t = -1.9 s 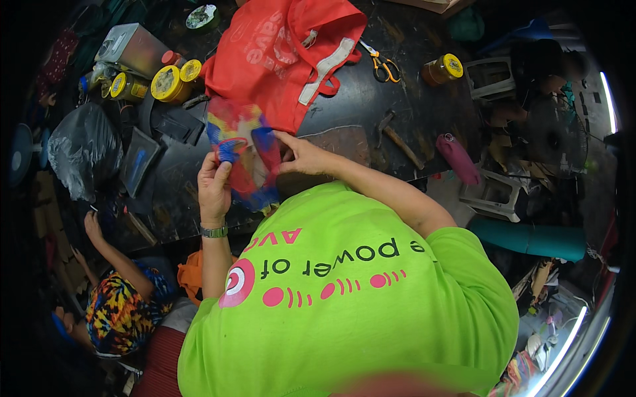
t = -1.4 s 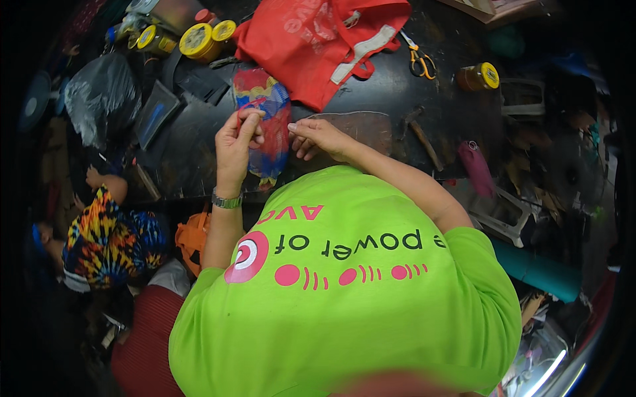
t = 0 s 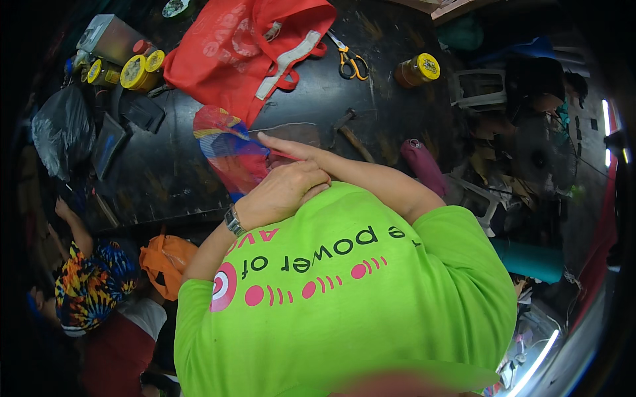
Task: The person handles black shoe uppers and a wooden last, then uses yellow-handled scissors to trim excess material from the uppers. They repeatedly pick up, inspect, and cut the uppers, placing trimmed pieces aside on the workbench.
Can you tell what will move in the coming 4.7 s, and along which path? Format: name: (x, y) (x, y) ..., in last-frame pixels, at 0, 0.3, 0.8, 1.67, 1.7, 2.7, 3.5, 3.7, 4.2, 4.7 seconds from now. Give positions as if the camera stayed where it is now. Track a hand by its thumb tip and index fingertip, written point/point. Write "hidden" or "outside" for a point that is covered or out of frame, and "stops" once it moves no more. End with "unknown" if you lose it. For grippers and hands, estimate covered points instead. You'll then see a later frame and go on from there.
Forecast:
multicolored striped mesh bag: (231, 147) (274, 123) (382, 42) (389, 33) stops
wooden-handled hammer: (354, 139) (354, 139) (352, 141) (325, 101) stops
maroon folded umbrella: (423, 166) (423, 166) (423, 166) (408, 155) (406, 151) (388, 115) (385, 114) (386, 113) (386, 114) (389, 118)
left hand: (324, 189)/(323, 181) (359, 172)/(363, 161) (345, 164)/(357, 151) (316, 130)/(321, 115) (316, 138)/(322, 123) (316, 157)/(301, 138) (318, 156)/(302, 137) (318, 155)/(302, 136) (316, 147)/(299, 131) (314, 141)/(296, 130)
right hand: (256, 153)/(250, 162) (281, 142)/(263, 126) (380, 28)/(383, 20) (409, 177)/(420, 146) (407, 171)/(417, 141) (382, 127)/(389, 95) (380, 125)/(383, 89) (379, 123)/(382, 89) (379, 121)/(381, 87) (378, 118)/(381, 83)

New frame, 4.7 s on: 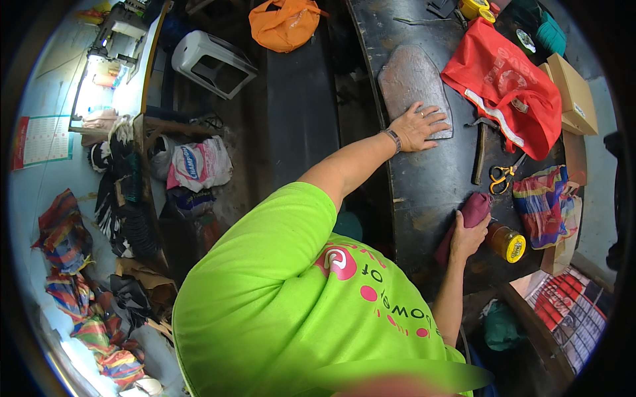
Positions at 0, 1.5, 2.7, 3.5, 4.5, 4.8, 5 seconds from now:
maroon folded umbrella: (471, 214) (467, 232) stops
left hand: (436, 145)/(448, 127) (247, 186)/(250, 175) (202, 179)/(206, 172) (182, 72)/(188, 70) outside outside outside
right hand: (459, 213)/(490, 214) (380, 170)/(398, 154) (256, 150)/(263, 146) (232, 57)/(237, 56) outside outside outside

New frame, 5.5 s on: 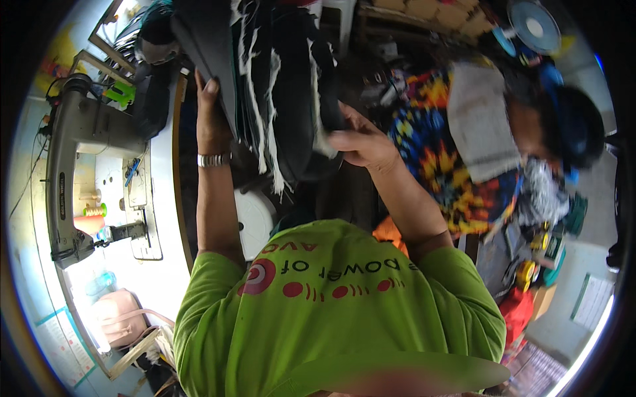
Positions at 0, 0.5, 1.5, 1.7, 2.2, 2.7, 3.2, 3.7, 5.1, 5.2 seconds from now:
maroon folded umbrella: (464, 374) (464, 374) (464, 374) (464, 374) (464, 374) (464, 374) (464, 374) (464, 374) (452, 381) (451, 384)
stack of black shoe uppers: (268, 89) (430, 243) outside outside outside outside (444, 389) (461, 365) (461, 359) (460, 356)
left hand: (216, 83)/(211, 58) (343, 214)/(340, 145) (418, 388)/(450, 371) (416, 392)/(446, 377) outside/(439, 383) outside/(438, 390) (439, 389)/(456, 375) (455, 371)/(471, 357) (450, 370)/(454, 350) (449, 370)/(453, 350)
right hand: (341, 136)/(300, 101) (428, 335)/(427, 303) outside/(410, 396) outside outside outside (440, 391)/(440, 384) (455, 365)/(455, 359) (442, 381)/(455, 378) (451, 380)/(457, 378)

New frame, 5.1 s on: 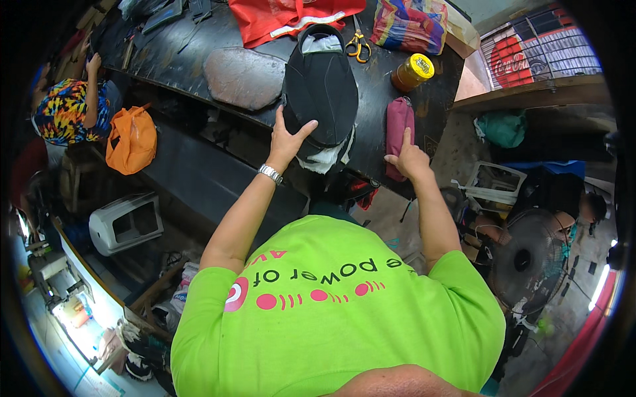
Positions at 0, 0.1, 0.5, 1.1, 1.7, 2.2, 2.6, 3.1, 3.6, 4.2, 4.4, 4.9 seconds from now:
multicolored striped mesh bag: (409, 24) (409, 24) (409, 24) (409, 24) (409, 24) (409, 24) (409, 24) (402, 27) (397, 39) (398, 47) (396, 50) (396, 38)
yellow-handled scissors: (358, 44) (358, 44) (356, 44) (364, 53) (359, 59) (355, 53) (362, 47) (419, 20) (412, 40) (407, 51) (411, 53) (428, 54)
red tote bag: (293, 17) (293, 17) (293, 17) (293, 17) (293, 17) (293, 17) (293, 17) (293, 17) (293, 17) (291, 5) (294, 2) outside
left hand: (315, 126)/(281, 106) (315, 127)/(280, 107) (315, 138)/(279, 112) (315, 139)/(278, 111) (318, 75)/(309, 59) (318, 77)/(308, 67) (305, 100)/(275, 70) (316, 151)/(275, 122) (284, 132)/(271, 112) (254, 44)/(250, 29) (252, 2)/(246, 9) outside
right hand: (387, 155)/(410, 129) (390, 136)/(407, 125) (347, 40)/(359, 30) (353, 46)/(362, 45) (343, 71)/(340, 66) (345, 71)/(336, 54) (348, 58)/(342, 47) (415, 30)/outside (400, 46)/(406, 30) (399, 63)/(406, 45) (398, 58)/(402, 52) (413, 41)/(414, 40)

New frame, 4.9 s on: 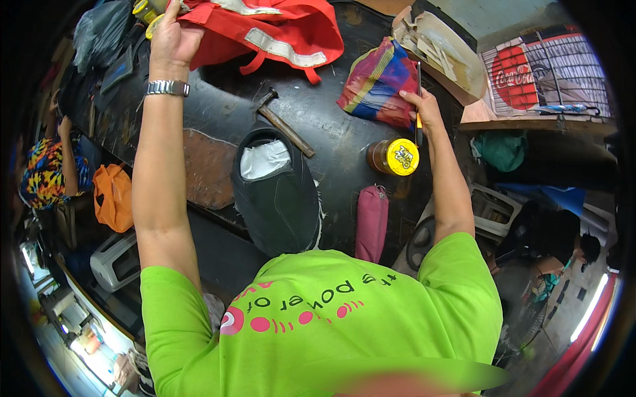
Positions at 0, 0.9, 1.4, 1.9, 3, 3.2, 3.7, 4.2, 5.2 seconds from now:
multicolored striped mesh bag: (381, 84) (487, 81) (371, 58) (363, 47) (373, 27) stops
yellow-handled scissors: (418, 111) (508, 125) (374, 84) hidden (436, 57) (438, 56) (434, 46) (285, 64) (298, 83)
red tote bag: (263, 30) (343, 69) (328, 72) (328, 72) (328, 72) (328, 72) (328, 72) (327, 77) (334, 94)
left hand: outside (395, 138)/(394, 133) (363, 166)/(371, 145) (306, 221)/(311, 200) (216, 183)/(206, 172) (216, 185)/(206, 174) (218, 183)/(208, 173) (221, 181)/(212, 170) (224, 179)/(215, 170)
right hand: (401, 93)/(402, 89) (507, 88)/(511, 85) (358, 84)/(361, 70) (340, 89)/(360, 62) (431, 63)/(437, 62) (433, 58)/(436, 54) (413, 23)/(421, 4) (303, 84)/(278, 56) (296, 76)/(285, 64)

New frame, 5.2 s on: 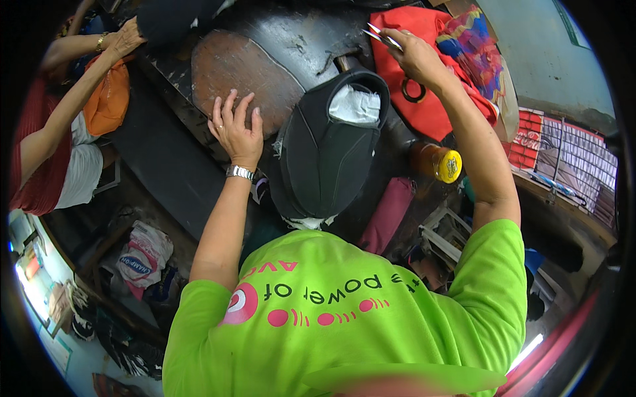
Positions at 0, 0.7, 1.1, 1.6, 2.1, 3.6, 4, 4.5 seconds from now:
yellow-handled scissors: (397, 58) (390, 123) (397, 127) stops
black shoe upper: hidden hidden hidden hidden hidden (357, 127) (373, 108) (254, 66)
left hand: (257, 111)/(251, 96) (259, 107)/(255, 95) (254, 105)/(250, 92) (229, 170)/(224, 154) (207, 144)/(204, 145) (369, 94)/(387, 72) (375, 35)/(385, 33) (271, 34)/(279, 20)
right hand: (388, 49)/(382, 32) (389, 101)/(391, 83) (370, 143)/(382, 123) (337, 249)/(334, 247) (285, 229)/(286, 225) (240, 216)/(243, 209) (268, 223)/(268, 210) (344, 181)/(366, 178)

